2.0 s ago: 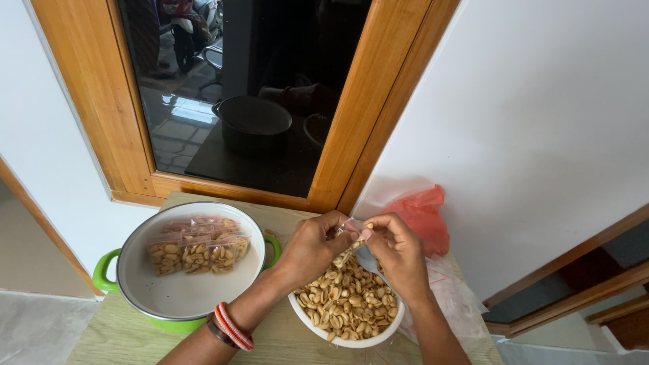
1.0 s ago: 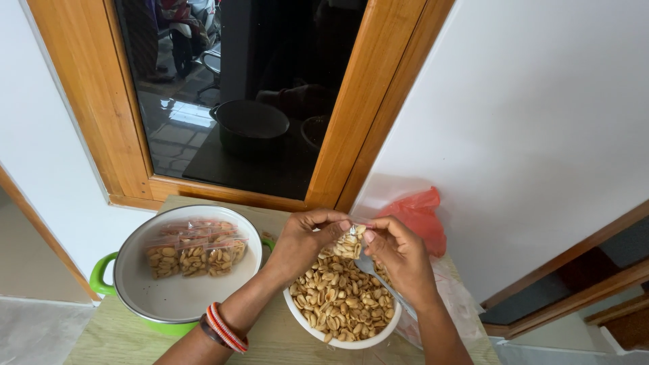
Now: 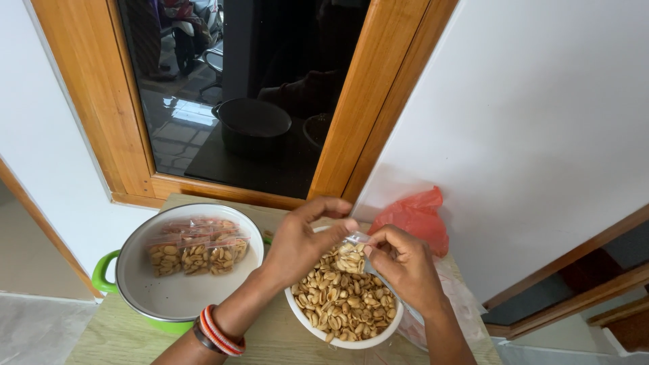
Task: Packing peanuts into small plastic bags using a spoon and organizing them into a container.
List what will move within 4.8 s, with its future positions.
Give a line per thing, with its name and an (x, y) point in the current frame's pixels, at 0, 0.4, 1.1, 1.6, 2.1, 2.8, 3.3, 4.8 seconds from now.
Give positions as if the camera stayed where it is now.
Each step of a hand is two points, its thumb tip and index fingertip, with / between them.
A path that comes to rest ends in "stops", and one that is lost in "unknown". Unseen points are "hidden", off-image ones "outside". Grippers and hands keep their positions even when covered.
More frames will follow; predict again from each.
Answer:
small clear zip bag of peanuts: (351, 253) (358, 247) (364, 231) (366, 230) (365, 228) (364, 232) (359, 247) (355, 260)
left hand: (351, 223)/(351, 217) (323, 199)/(322, 217) (364, 245)/(365, 233) (365, 254)/(363, 243) (364, 249)/(350, 248) (362, 244)/(361, 235) (362, 237)/(367, 234) (366, 247)/(370, 249)
right hand: (366, 248)/(365, 251) (374, 244)/(374, 247) (374, 244)/(378, 231) (368, 246)/(372, 228) (365, 252)/(367, 228) (368, 247)/(370, 242) (369, 246)/(368, 237) (373, 241)/(373, 249)

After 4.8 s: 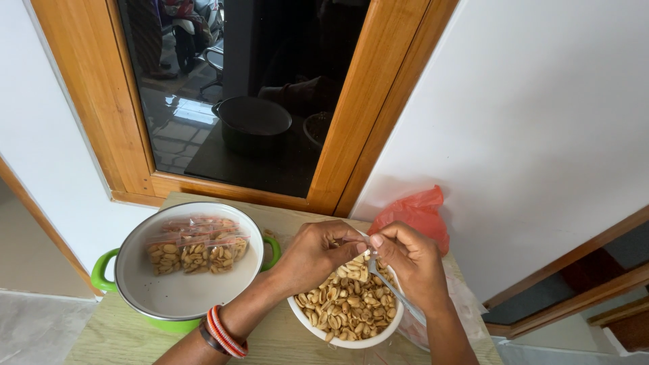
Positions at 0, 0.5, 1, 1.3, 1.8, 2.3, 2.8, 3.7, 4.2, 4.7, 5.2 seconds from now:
small clear zip bag of peanuts: (356, 260) (356, 261) (355, 253) (362, 248) (363, 242) (365, 242) (364, 238) (370, 237) (371, 239) (369, 245) (365, 252)
left hand: (367, 246)/(371, 248) (366, 245)/(367, 249) (361, 234)/(364, 250) (364, 250)/(379, 231) (360, 253)/(373, 223) (358, 253)/(367, 227) (359, 255)/(364, 224) (361, 253)/(365, 222) (361, 251)/(368, 226) (364, 243)/(369, 236) (366, 243)/(370, 238)
right hand: (374, 240)/(373, 248) (390, 233)/(393, 237) (352, 266)/(363, 211) (355, 258)/(365, 206) (356, 260)/(367, 206) (358, 263)/(371, 210) (357, 262)/(372, 208) (362, 260)/(376, 205) (366, 256)/(379, 203) (371, 251)/(381, 206) (377, 242)/(379, 242)

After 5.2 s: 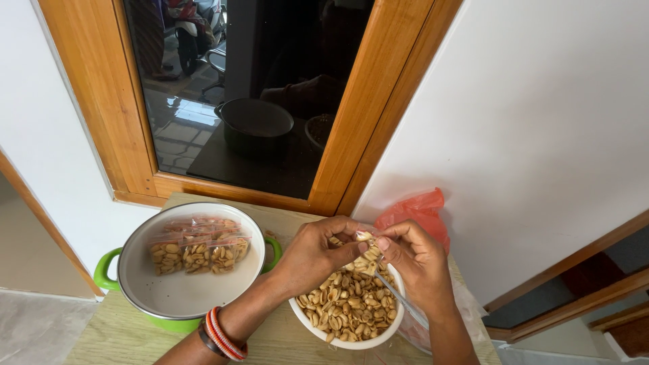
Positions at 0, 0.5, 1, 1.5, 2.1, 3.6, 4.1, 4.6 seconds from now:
small clear zip bag of peanuts: (366, 252) (357, 263) (356, 259) (358, 262) (349, 268) (161, 246) hidden hidden
left hand: (367, 244)/(371, 239) (367, 242)/(370, 244) (362, 237)/(364, 242) (360, 235)/(362, 240) (355, 247)/(359, 247) (156, 245)/(163, 242) (159, 250)/(162, 247) (206, 248)/(211, 230)
right hand: (378, 243)/(380, 243) (372, 248)/(374, 249) (394, 235)/(389, 235) (375, 243)/(378, 253) (350, 261)/(351, 257) unknown

